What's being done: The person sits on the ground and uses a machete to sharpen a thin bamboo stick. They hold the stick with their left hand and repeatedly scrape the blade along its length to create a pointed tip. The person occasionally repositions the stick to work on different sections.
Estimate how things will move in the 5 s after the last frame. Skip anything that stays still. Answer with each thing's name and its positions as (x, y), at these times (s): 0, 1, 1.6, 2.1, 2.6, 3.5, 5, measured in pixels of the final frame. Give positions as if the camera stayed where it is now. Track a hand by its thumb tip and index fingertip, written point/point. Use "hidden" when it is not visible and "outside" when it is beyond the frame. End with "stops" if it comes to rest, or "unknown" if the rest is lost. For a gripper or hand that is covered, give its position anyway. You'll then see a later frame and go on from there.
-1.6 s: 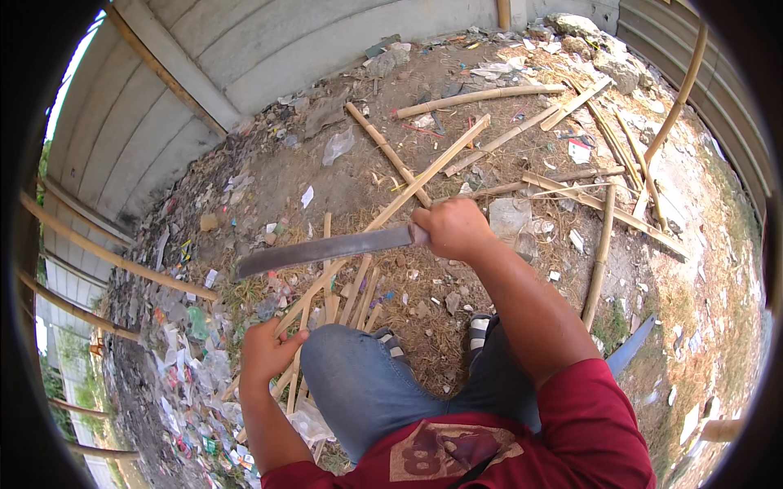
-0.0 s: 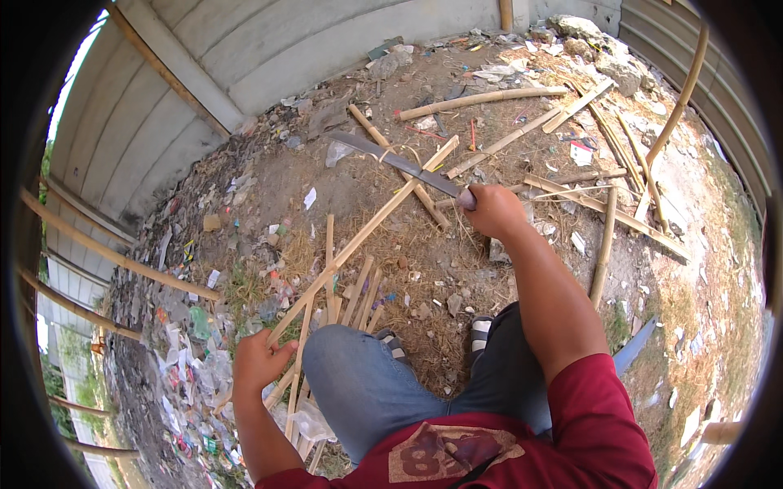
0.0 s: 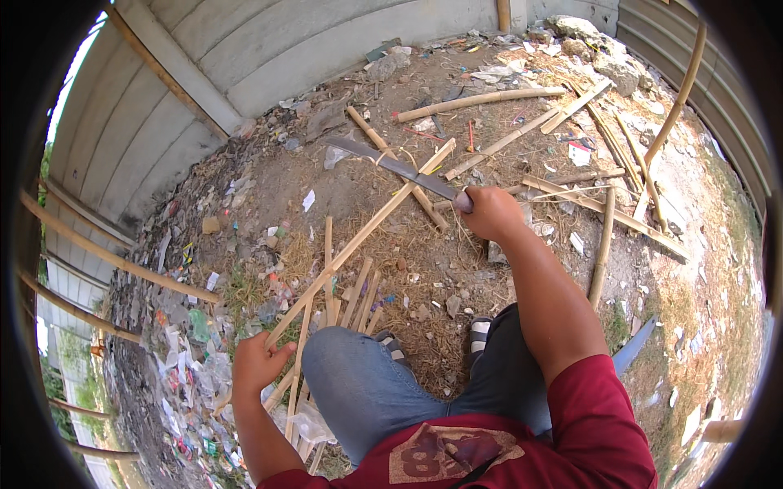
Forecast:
long steel machete: (406, 170) (360, 247) (358, 239) (391, 175) (356, 221) (432, 131) (435, 129)
long split bamboo strip: (346, 251) (355, 257) (349, 255) (303, 243) (314, 234) (347, 239) (341, 239)
left hand: (296, 349)/(274, 356) (298, 351)/(276, 358) (292, 348)/(277, 355) (274, 354)/(259, 367) (284, 348)/(268, 360) (295, 360)/(276, 368) (277, 376)/(262, 382)
right hand: (463, 207)/(469, 202) (440, 237)/(437, 229) (438, 242)/(437, 234) (447, 216)/(455, 209) (438, 229)/(442, 217) (486, 188)/(489, 180) (493, 186)/(499, 180)

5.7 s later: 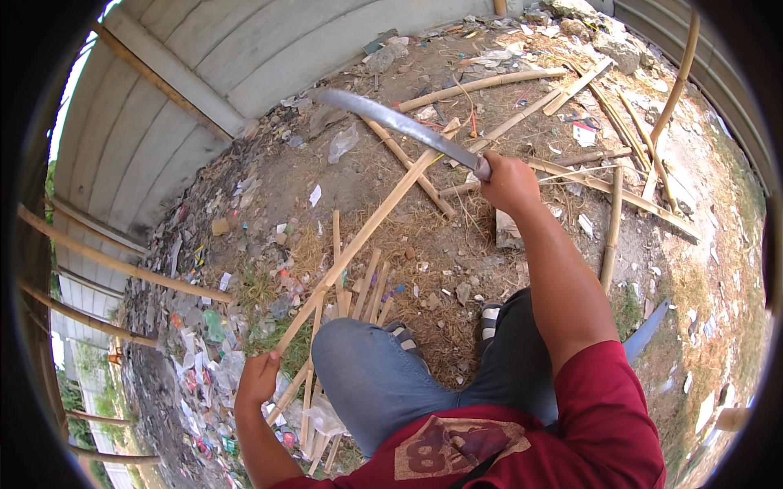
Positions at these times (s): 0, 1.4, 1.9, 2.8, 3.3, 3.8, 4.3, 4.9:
long steel machete: (416, 131) (379, 209) (407, 164) (363, 230) (420, 148) (449, 155) (439, 143) (418, 117)
long split bamboo strip: (352, 248) (368, 238) (377, 232) (358, 228) (351, 235) (339, 257) (344, 254) (355, 179)
left hand: (280, 349)/(277, 372) (288, 344)/(283, 365) (297, 339)/(291, 359) (283, 339)/(282, 363) (275, 343)/(273, 367) (269, 351)/(267, 376) (264, 356)/(262, 378) (289, 295)/(289, 323)
right hand: (481, 183)/(481, 174) (465, 205)/(463, 198) (468, 207)/(469, 198) (446, 217)/(449, 208) (474, 195)/(482, 189) (489, 181)/(498, 184) (489, 184)/(494, 185) (468, 184)/(477, 175)

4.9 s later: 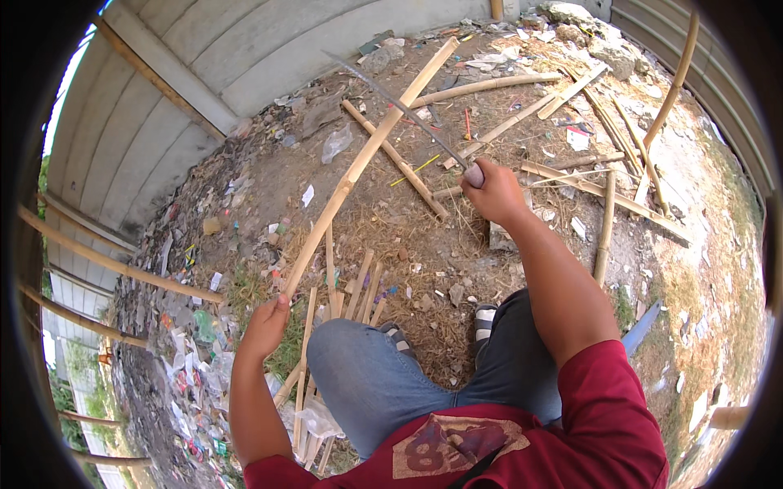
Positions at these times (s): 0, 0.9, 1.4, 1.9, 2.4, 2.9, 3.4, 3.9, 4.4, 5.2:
long steel machete: (414, 117) (382, 166) (344, 198) (341, 215) (358, 160) (348, 211) (343, 211) (348, 197) (437, 114) (375, 161)
long split bamboo strip: (349, 178) (392, 160) (369, 169) (384, 173) (378, 158) (376, 164) (370, 166) (378, 169) (396, 190) (386, 172)
left hand: (281, 296)/(281, 324) (350, 230)/(331, 235) (329, 230)/(316, 234) (351, 242)/(332, 250) (359, 247)/(338, 253) (368, 249)/(345, 254) (371, 246)/(350, 249) (373, 253)/(352, 254) (375, 265)/(352, 265) (372, 259)/(351, 258)
right hand: (463, 184)/(471, 176) (450, 186)/(454, 179) (412, 195)/(415, 186) (413, 209)/(413, 200) (419, 198)/(425, 189) (415, 219)/(414, 211) (412, 216)/(412, 209) (415, 211)/(416, 205) (457, 174)/(470, 172) (423, 203)/(435, 195)

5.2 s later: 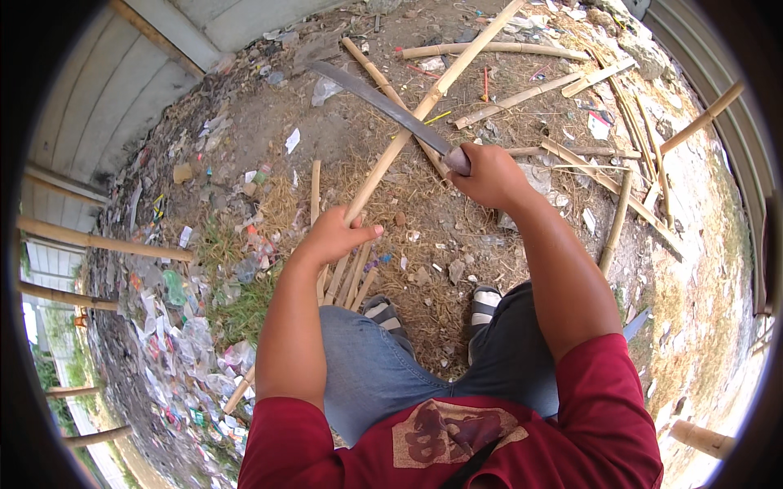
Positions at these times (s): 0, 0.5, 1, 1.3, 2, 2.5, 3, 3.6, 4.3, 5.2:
long steel machete: (398, 112) (346, 176) (346, 183) (434, 75) (436, 72) (463, 55) (412, 93) (366, 158) (347, 185) (369, 146)
long split bamboo strip: (409, 128) (378, 117) (396, 116) (413, 130) (416, 117) (408, 125) (403, 111) (415, 112) (420, 121) (437, 122)
left hand: (379, 233)/(353, 230) (373, 224)/(344, 224) (372, 226)/(345, 226) (365, 229)/(338, 229) (366, 220)/(338, 225) (345, 203)/(319, 212) (344, 197)/(319, 203) (373, 198)/(346, 193) (384, 208)/(352, 210) (388, 217)/(352, 220)
right hand: (452, 175)/(465, 166) (437, 183)/(445, 173) (440, 189)/(439, 178) (479, 148)/(484, 140) (487, 146)/(495, 139) (503, 137)/(507, 133) (476, 160)/(479, 154) (461, 181)/(461, 172) (445, 187)/(445, 178) (460, 183)/(461, 172)

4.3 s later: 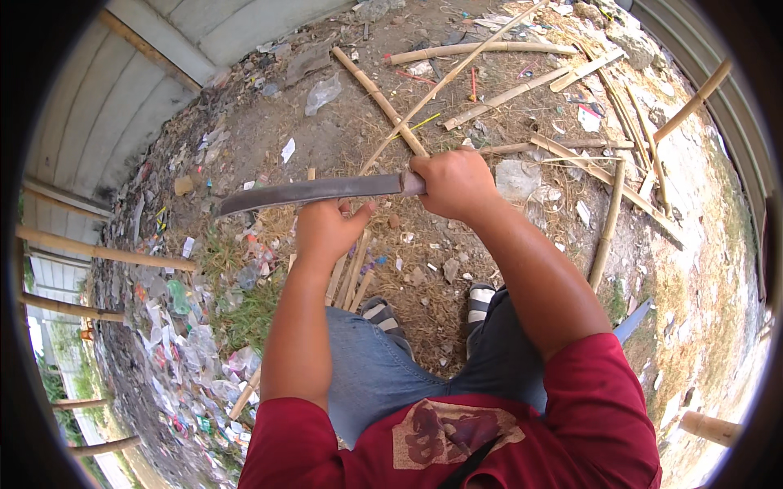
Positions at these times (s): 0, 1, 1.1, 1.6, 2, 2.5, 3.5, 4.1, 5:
long steel machete: (336, 187) (356, 149) (349, 168) (353, 177) (398, 101) (371, 123) (449, 69) (461, 62) (375, 125)
long split bamboo strip: (403, 122) (420, 122) (417, 129) (419, 139) (421, 130) (398, 121) (413, 142) (415, 136) (409, 122)
left hand: (373, 207)/(343, 211) (377, 216)/(343, 220) (375, 225)/(343, 228) (363, 227)/(333, 227) (370, 224)/(341, 226) (363, 220)/(333, 223) (359, 234)/(333, 232) (365, 233)/(339, 232) (368, 210)/(348, 202)
right hand: (430, 184)/(430, 175) (445, 179)/(446, 169) (449, 178)/(448, 167) (447, 176)/(447, 169) (464, 162)/(466, 155) (452, 172)/(451, 165) (479, 143)/(485, 138) (485, 140)/(494, 138) (453, 172)/(456, 161)

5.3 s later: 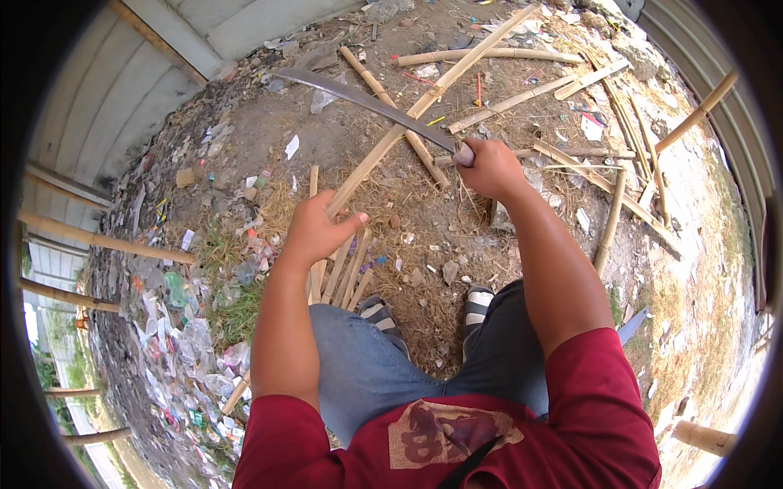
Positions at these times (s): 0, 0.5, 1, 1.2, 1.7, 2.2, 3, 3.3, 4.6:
long steel machete: (385, 110) (408, 92) (448, 104) (403, 105) (422, 97) (476, 63) (339, 167) (382, 111) (358, 144)
long split bamboo strip: (399, 128) (408, 134) (414, 136) (410, 133) (412, 140) (403, 132) (371, 150) (357, 164) (370, 154)
left hand: (365, 218)/(345, 208) (370, 226)/(352, 214) (375, 220)/(357, 211) (370, 219)/(351, 215) (368, 223)/(349, 215) (351, 223)/(333, 220) (307, 261)/(289, 269) (291, 281)/(271, 294) (305, 306)/(299, 313)
right hand: (457, 161)/(460, 153) (464, 160)/(465, 155) (480, 152)/(481, 148) (467, 159)/(470, 154) (479, 154)/(481, 149) (496, 142)/(501, 141) (447, 186)/(449, 178) (469, 168)/(471, 160) (460, 185)/(462, 176)

